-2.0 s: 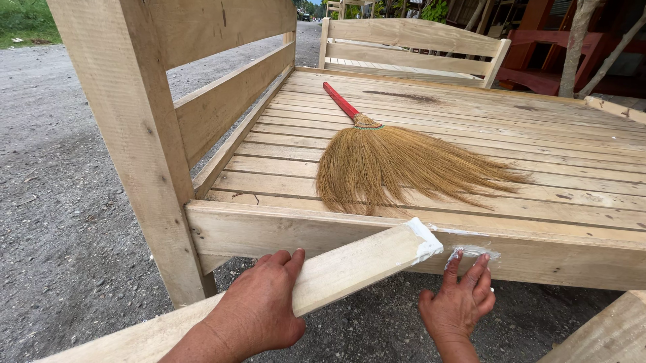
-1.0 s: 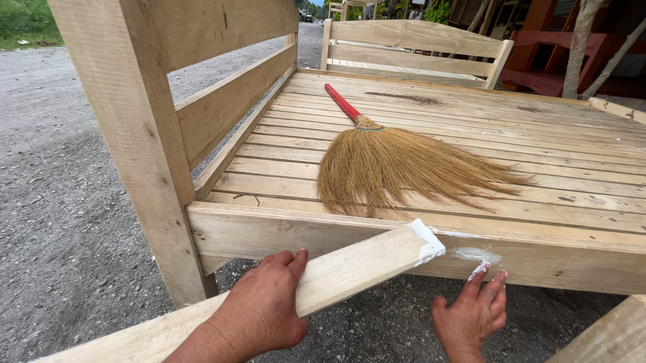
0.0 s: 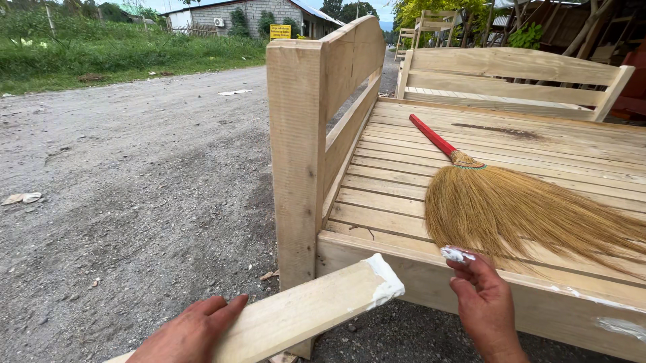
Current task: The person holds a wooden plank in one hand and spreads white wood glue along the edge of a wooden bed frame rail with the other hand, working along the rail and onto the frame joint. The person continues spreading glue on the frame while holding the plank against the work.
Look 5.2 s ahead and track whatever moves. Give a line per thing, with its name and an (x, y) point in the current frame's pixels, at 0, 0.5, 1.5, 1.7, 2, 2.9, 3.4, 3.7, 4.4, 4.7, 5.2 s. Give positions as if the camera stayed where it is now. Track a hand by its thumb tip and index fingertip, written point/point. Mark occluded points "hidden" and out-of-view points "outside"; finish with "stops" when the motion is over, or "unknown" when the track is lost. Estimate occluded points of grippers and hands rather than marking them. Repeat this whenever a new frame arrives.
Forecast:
long pale wooden plank: (247, 333) (170, 328) (175, 314) (166, 319) (148, 317) (112, 335) (127, 328) (122, 332) (131, 325) (134, 323) (143, 324)
left hand: (228, 350)/(244, 294) (147, 345)/(169, 291) (156, 329)/(171, 284) (154, 336)/(167, 288) (137, 341)/(154, 280) outside/(156, 287) outside/(146, 287) (121, 359)/(139, 293) (130, 357)/(146, 284) (130, 360)/(148, 284) (139, 356)/(154, 284)
right hand: (451, 279)/(449, 254) (348, 249)/(330, 233) (348, 241)/(335, 227) (352, 244)/(327, 231) (342, 240)/(322, 230) (351, 274)/(311, 254) (341, 255)/(332, 235) (330, 251)/(338, 226) (321, 271)/(329, 230) (322, 283)/(327, 234) (335, 258)/(330, 228)

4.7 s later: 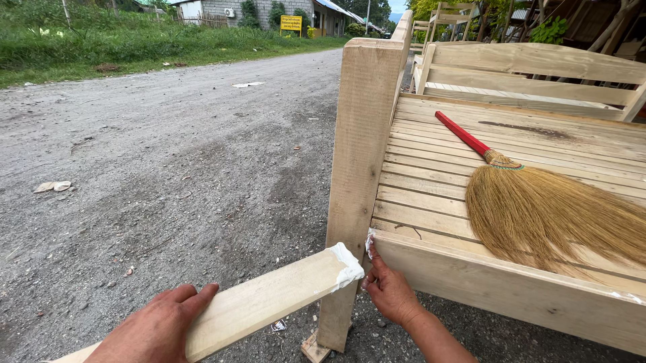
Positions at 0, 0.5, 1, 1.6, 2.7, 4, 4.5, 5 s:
long pale wooden plank: (207, 324) (212, 324) (217, 325) (214, 325) (200, 335) (217, 330) (202, 335) (202, 341)
left hand: (208, 359)/(214, 285) (212, 355)/(217, 285) (214, 354)/(225, 286) (220, 361)/(225, 285) (211, 362)/(237, 287) outside/(246, 298) outside/(240, 293) outside/(242, 306)
right hand: (368, 285)/(372, 238) (384, 263)/(377, 233) (389, 253)/(381, 228) (390, 267)/(375, 232) (403, 262)/(383, 265) (416, 252)/(387, 262) (390, 288)/(370, 280) (389, 302)/(367, 305)

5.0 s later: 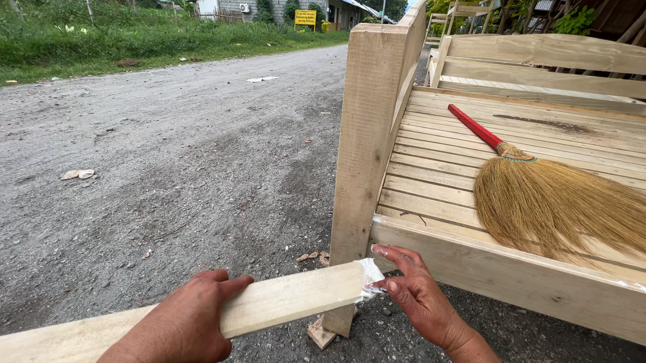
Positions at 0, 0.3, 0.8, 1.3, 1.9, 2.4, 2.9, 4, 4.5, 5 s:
left hand: (218, 343)/(249, 282) (208, 334)/(233, 273) (198, 338)/(224, 275) (200, 337)/(225, 276) (204, 334)/(228, 276) (211, 337)/(234, 277) (213, 333)/(236, 276) (196, 335)/(216, 277) (209, 337)/(228, 279) (218, 335)/(235, 275)
right hand: (388, 282)/(367, 286) (392, 261)/(381, 254) (388, 253)/(385, 223) (383, 262)/(379, 219) (390, 269)/(376, 225) (391, 274)/(375, 231) (390, 283)/(371, 242) (372, 295)/(376, 245) (381, 280)/(379, 235) (381, 300)/(373, 258)

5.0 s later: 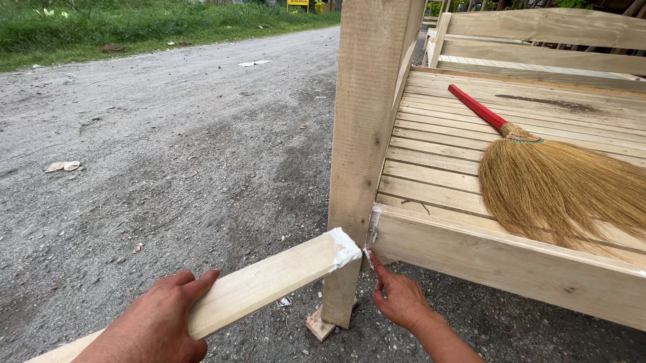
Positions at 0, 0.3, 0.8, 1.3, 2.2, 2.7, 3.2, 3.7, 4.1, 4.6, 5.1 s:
long pale wooden plank: (202, 308) (197, 310) (199, 311) (200, 307) (207, 306) (206, 304) (198, 303) (198, 304) (198, 305) (196, 308) (186, 306)
left hand: (199, 344)/(219, 275) (194, 348)/(212, 280) (196, 349)/(215, 277) (194, 343)/(214, 275) (205, 346)/(220, 275) (204, 344)/(219, 273) (194, 340)/(213, 270) (196, 342)/(215, 271) (196, 346)/(213, 274) (188, 345)/(209, 274) (183, 344)/(198, 274)
right hand: (379, 294)/(370, 249) (382, 289)/(374, 248) (387, 283)/(373, 246) (390, 276)/(371, 245) (383, 258)/(378, 223) (369, 260)/(375, 212) (364, 277)/(371, 232) (356, 289)/(368, 245) (361, 291)/(367, 252) (376, 290)/(372, 240) (357, 292)/(372, 247)

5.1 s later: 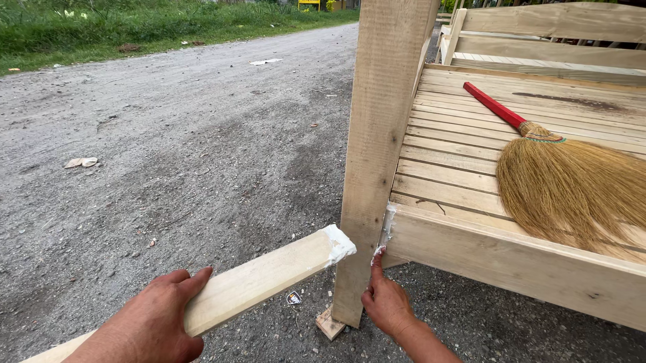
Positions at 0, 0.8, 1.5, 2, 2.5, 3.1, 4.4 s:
long pale wooden plank: (199, 306) (205, 302) (210, 301) (207, 307) (213, 304) (218, 304) (205, 304)
left hand: (196, 343)/(211, 273) (202, 343)/(219, 273) (212, 328)/(238, 262) (214, 336)/(241, 272) (207, 334)/(233, 270) (211, 336)/(236, 272) (202, 340)/(223, 268)
right hand: (369, 294)/(384, 248) (393, 277)/(392, 234) (406, 263)/(375, 244) (399, 282)/(365, 271) (410, 236)/(410, 209) (387, 247)/(395, 202) (397, 240)/(398, 210)

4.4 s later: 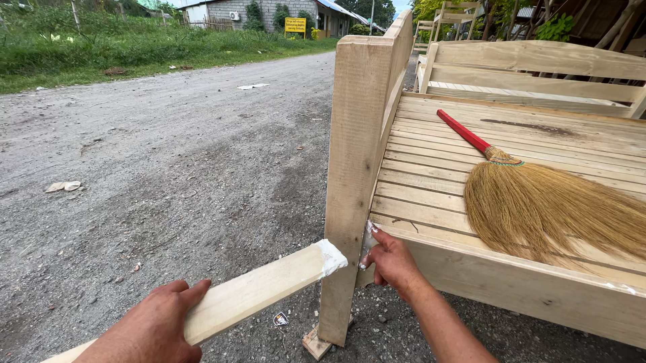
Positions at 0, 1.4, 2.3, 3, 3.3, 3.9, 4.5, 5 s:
long pale wooden plank: (195, 317) (210, 307) (209, 310) (210, 311) (213, 307) (215, 307) (218, 311) (218, 314)
left hand: (192, 349)/(212, 284) (209, 340)/(222, 281) (209, 342)/(222, 283) (210, 345)/(222, 283) (210, 339)/(224, 278) (212, 338)/(226, 278) (217, 341)/(230, 280) (216, 346)/(230, 286)
right hand: (372, 256)/(373, 229) (374, 251)/(370, 228) (383, 248)/(370, 223) (388, 260)/(379, 223) (392, 263)/(371, 223) (386, 270)/(368, 231) (381, 298)/(363, 257) (381, 307)/(363, 276)

